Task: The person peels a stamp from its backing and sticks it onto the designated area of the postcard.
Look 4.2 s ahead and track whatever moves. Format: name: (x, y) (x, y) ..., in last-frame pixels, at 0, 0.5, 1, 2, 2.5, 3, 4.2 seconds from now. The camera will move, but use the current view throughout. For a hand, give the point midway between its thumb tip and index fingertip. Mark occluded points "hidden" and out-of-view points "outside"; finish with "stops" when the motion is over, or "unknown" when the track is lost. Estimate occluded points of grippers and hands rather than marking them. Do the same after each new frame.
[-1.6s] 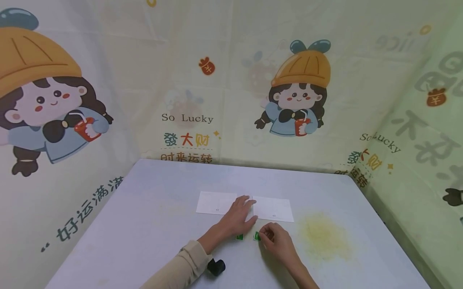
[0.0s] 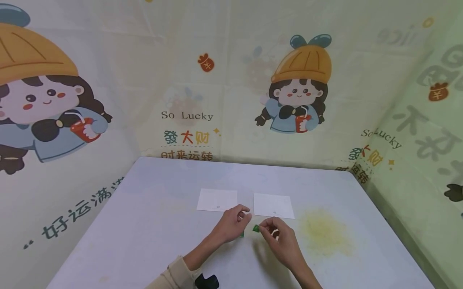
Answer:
green postage stamp: (257, 229) (254, 229) (252, 230) (251, 232) (249, 232) stops
left hand: (251, 216) (249, 231) (247, 238) stops
right hand: (260, 231) (258, 233) (257, 234) (255, 235) (256, 236) (256, 234) (248, 241)

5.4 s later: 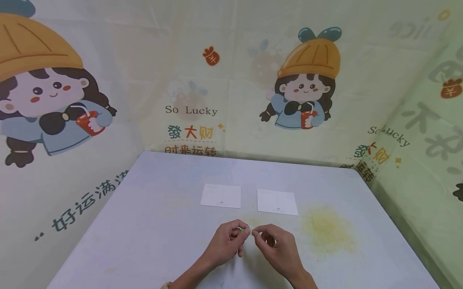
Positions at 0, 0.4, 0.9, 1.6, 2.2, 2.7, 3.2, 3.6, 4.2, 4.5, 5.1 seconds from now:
green postage stamp: (248, 230) (250, 230) (249, 229) (250, 229) (252, 229) (253, 231) (255, 235) (256, 237) stops
small translucent backing film: hidden (255, 231) (259, 231) (258, 253) stops
left hand: (252, 235) (250, 235) (246, 234) (246, 234) (247, 234) (249, 237) (250, 241) (250, 242) (252, 246) (252, 247) (251, 250)
right hand: (254, 237) (258, 236) (261, 236) (264, 237) (265, 238) (264, 238) (263, 239) stops

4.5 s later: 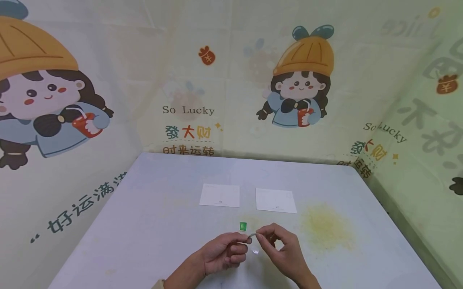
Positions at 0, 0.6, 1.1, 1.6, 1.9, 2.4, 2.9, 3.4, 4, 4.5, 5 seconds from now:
green postage stamp: (252, 235) (252, 236) (255, 229) (258, 228) (259, 228) (265, 225) (275, 219) (280, 216) (288, 212) (290, 210) (293, 207)
left hand: (249, 243) (248, 246) (247, 239) (247, 233) (246, 231) (246, 228) (247, 225) (247, 223) (248, 218) (250, 215) (253, 214)
right hand: (258, 238) (256, 237) (260, 232) (262, 232) (263, 232) (271, 229) (280, 223) (284, 219) (293, 215) (295, 212) (298, 208)

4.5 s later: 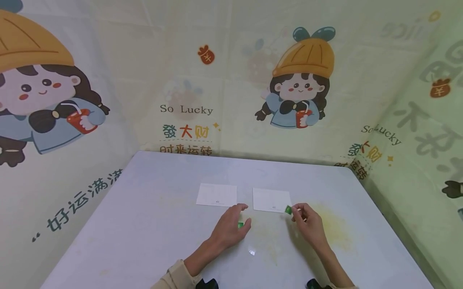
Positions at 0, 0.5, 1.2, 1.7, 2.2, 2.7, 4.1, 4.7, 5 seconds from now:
green postage stamp: (289, 210) (291, 208) (292, 203) (290, 202) (289, 201) (289, 199) (287, 194) stops
left hand: (249, 216) (252, 214) (253, 208) (256, 204) (255, 204) (254, 202) (257, 200) stops
right hand: (294, 212) (297, 209) (297, 204) (295, 202) (295, 201) (294, 199) (292, 194) stops

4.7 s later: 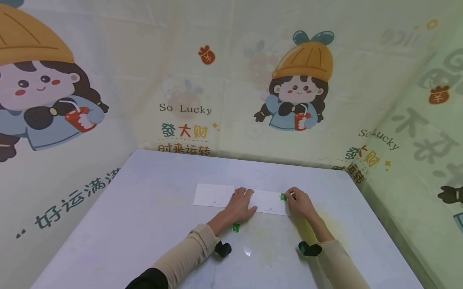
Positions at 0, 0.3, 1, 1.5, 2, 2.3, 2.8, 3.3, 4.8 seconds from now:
right hand: (289, 196) (289, 197) (288, 197) (287, 198) (286, 198) (286, 198) (287, 199) (292, 198) (281, 204)

